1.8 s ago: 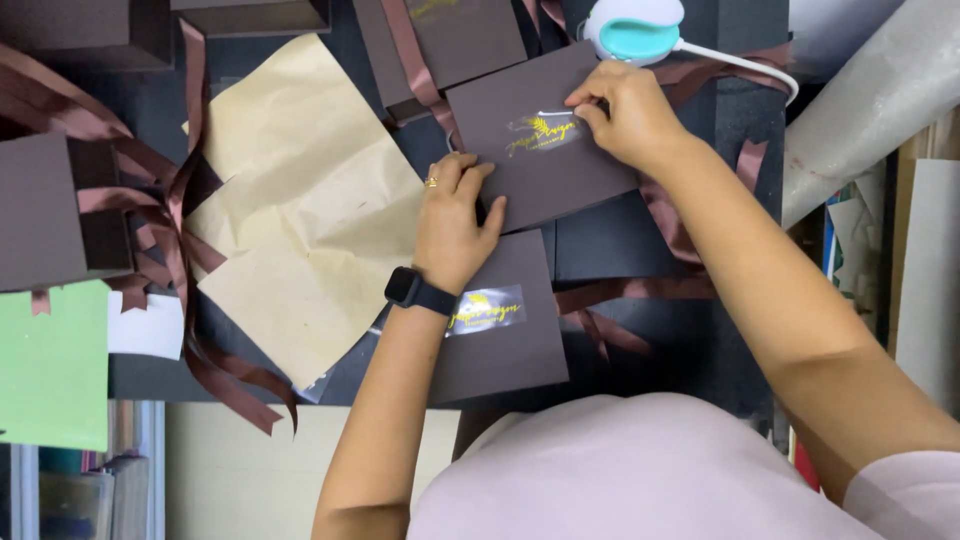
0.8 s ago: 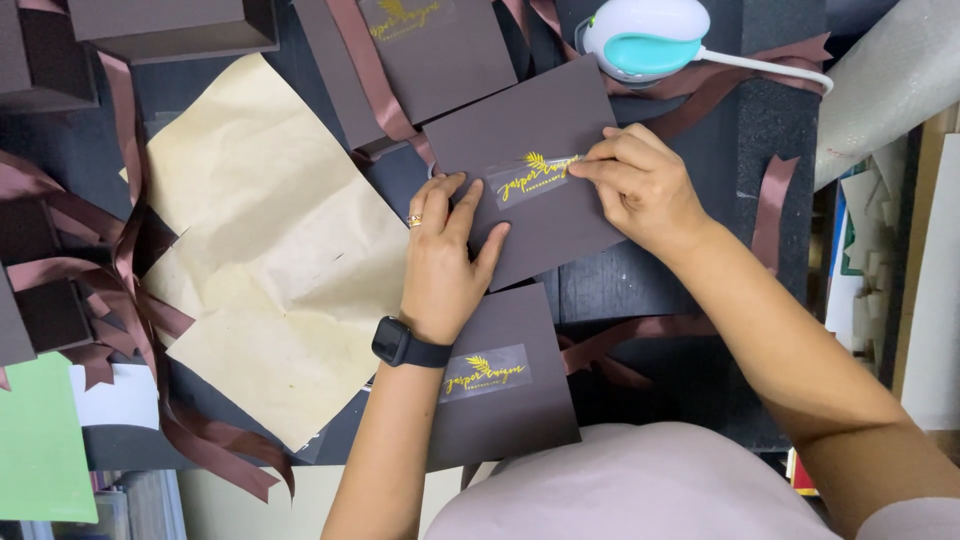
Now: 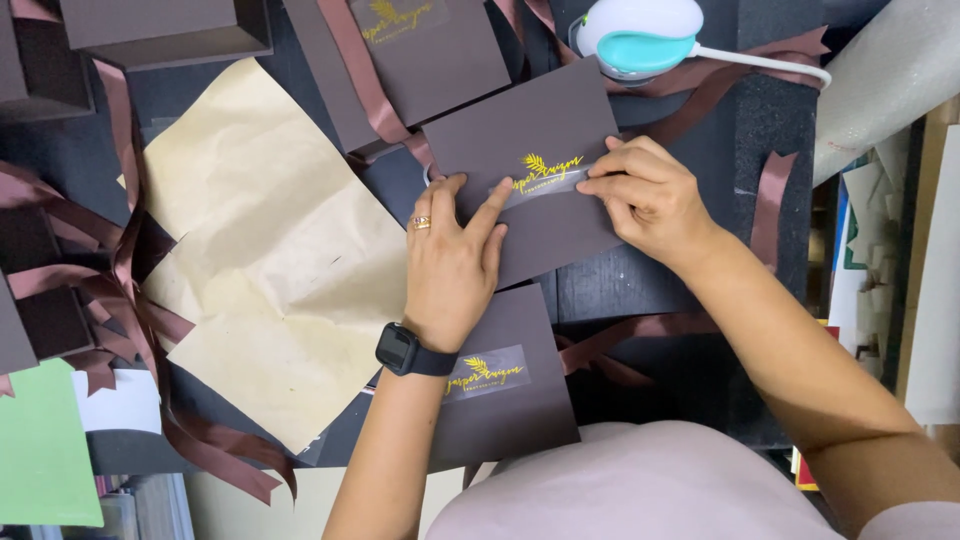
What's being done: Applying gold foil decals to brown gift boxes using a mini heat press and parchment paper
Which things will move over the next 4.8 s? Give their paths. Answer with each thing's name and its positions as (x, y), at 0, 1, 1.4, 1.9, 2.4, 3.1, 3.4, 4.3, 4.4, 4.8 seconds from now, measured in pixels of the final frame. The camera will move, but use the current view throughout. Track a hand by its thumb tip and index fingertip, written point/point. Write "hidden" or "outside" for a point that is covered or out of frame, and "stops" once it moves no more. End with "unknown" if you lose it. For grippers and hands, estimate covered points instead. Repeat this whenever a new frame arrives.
clear decal transfer film: (543, 186) (559, 240) (706, 139) (712, 149) (709, 191) stops
red curved tweezers: (427, 175) (427, 175) (427, 175) (427, 175) (453, 233) (592, 211) (619, 159) (612, 169) (612, 168) (621, 169)
left hand: (498, 226)/(506, 184) (539, 272)/(532, 255) (549, 217)/(548, 184) (549, 221)/(544, 213) (439, 185)/(418, 187) (562, 244)/(550, 224) (571, 249)/(558, 238) (571, 249)/(555, 247) stops
right hand: (587, 177)/(582, 188) (602, 215)/(602, 223) (746, 139)/(757, 133) (741, 153)/(754, 145) (723, 175)/(740, 173) (595, 213)/(575, 187) (599, 163)/(597, 150) (593, 168)/(598, 164) stops

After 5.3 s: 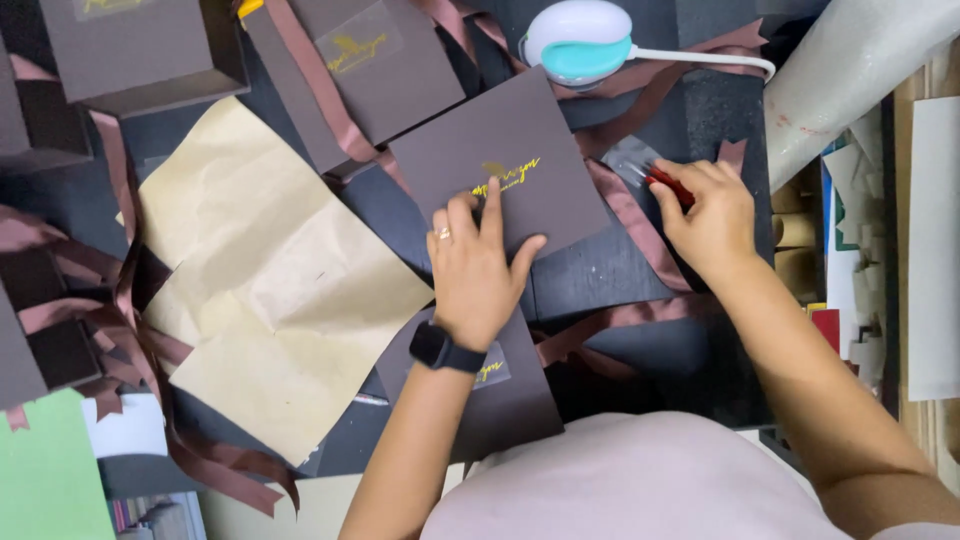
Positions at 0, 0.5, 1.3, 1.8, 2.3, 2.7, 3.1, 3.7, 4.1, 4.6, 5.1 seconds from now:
tan parchment paper: (274, 278) (264, 284) (244, 220) (399, 187) (402, 190) (389, 193) stops
white and teal mini heat press: (579, 42) (579, 42) (579, 42) (567, 52) (557, 80) (488, 185) (489, 183) (494, 189) (495, 160) (493, 198) (466, 201)
left hand: (540, 236)/(496, 184) (407, 343)/(396, 302) (291, 263)/(303, 276) (570, 148)/(560, 152) (510, 237)/(451, 155) (503, 247)/(432, 141) (499, 252)/(419, 149) stops
right hand: (659, 181)/(658, 165) (661, 164)/(658, 144) unknown

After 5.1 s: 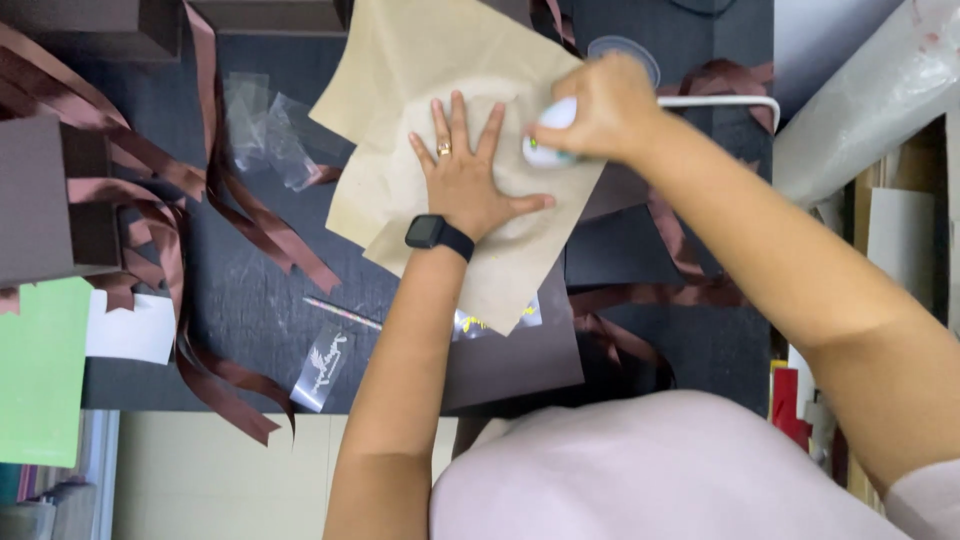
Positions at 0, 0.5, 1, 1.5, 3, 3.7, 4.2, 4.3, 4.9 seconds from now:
brown gift box with gold lettering and ribbon: (615, 191) (615, 191) (615, 191) (615, 191) (565, 151) (649, 131) outside outside outside
white and teal mini heat press: (561, 131) (561, 121) (588, 121) (557, 151) (637, 54) stops
left hand: (555, 206)/(502, 104) (555, 207)/(502, 106) (554, 209)/(501, 108) (555, 206)/(488, 109) (546, 209)/(493, 210) (558, 223)/(516, 175) (235, 331)/(209, 293) (168, 383)/(148, 346) (158, 399)/(163, 386)
right hand: (535, 127)/(587, 120) (529, 121)/(578, 114) (557, 114)/(601, 106) (528, 142)/(575, 136) (610, 173)/(622, 177) (734, 189)/(762, 140) outside outside outside

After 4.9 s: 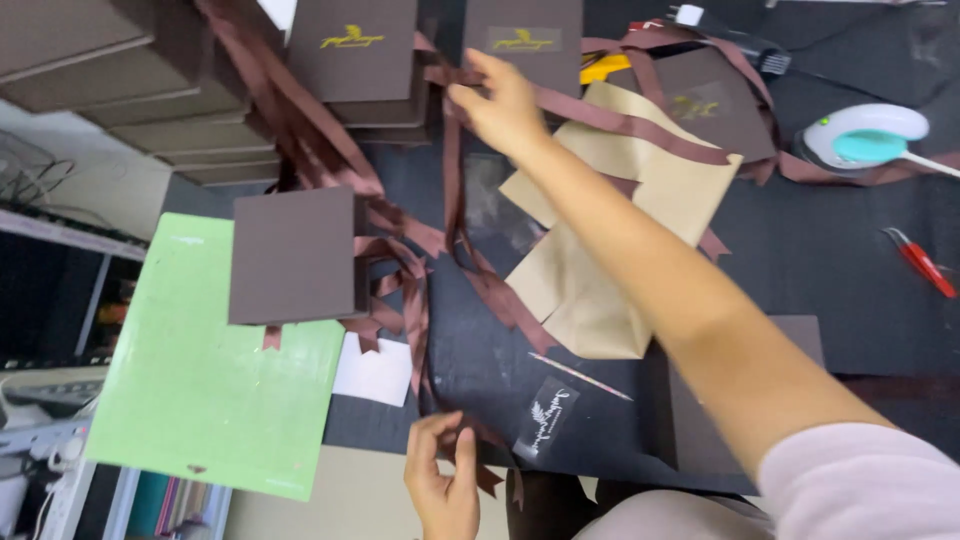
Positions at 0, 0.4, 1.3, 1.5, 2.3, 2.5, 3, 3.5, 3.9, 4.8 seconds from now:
brown gift box with gold lettering and ribbon: (702, 108) (702, 108) (735, 194) (765, 217) (758, 221) stops
clear decal transfer film: (699, 105) (699, 105) (699, 105) (699, 105) (699, 105) (734, 221) (736, 221) (740, 223) (748, 225) (760, 226)
left hand: (465, 432)/(464, 420) (772, 274)/(783, 264) (703, 251)/(671, 246) (677, 261)/(682, 257) (732, 281)/(679, 242) (740, 276)/(684, 241) (740, 275)/(685, 242) (738, 274)/(682, 242) (734, 278)/(678, 245) (736, 277)/(671, 232)
right hand: (460, 93)/(473, 56) (753, 156)/(749, 136) (767, 238)/(779, 210) (825, 262)/(844, 210) (812, 219)/(794, 190) (799, 213)/(782, 186) (791, 191)/(785, 191) (794, 195)/(790, 196) (807, 200)/(806, 204) (827, 211)/(816, 223)

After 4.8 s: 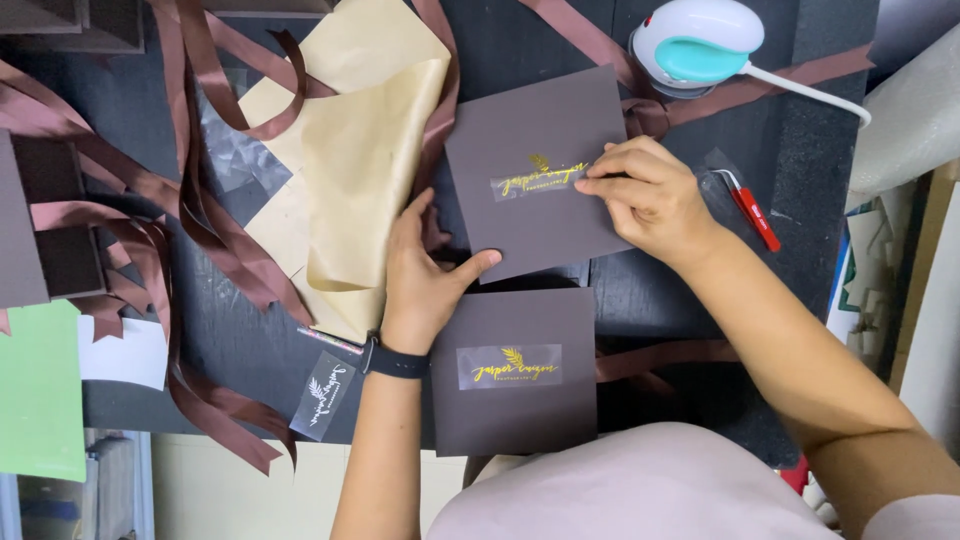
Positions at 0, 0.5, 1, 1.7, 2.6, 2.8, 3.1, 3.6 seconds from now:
clear decal transfer film: (537, 185) (544, 177) (550, 161) (546, 160) (552, 153) (553, 152) (547, 151) (542, 145)
left hand: (493, 256)/(429, 194) (505, 191)/(503, 154) (494, 172)/(501, 144) (504, 181)/(512, 175) (514, 149)/(507, 151) (515, 141)/(510, 145) (516, 137)/(508, 145) (516, 128)/(509, 134)
right hand: (592, 176)/(583, 190) (584, 153)/(577, 148) (573, 157)/(570, 158) (563, 188)/(557, 184) (564, 177)/(558, 177) (561, 178)/(559, 175) (563, 173)/(562, 173) (560, 165)/(555, 165)

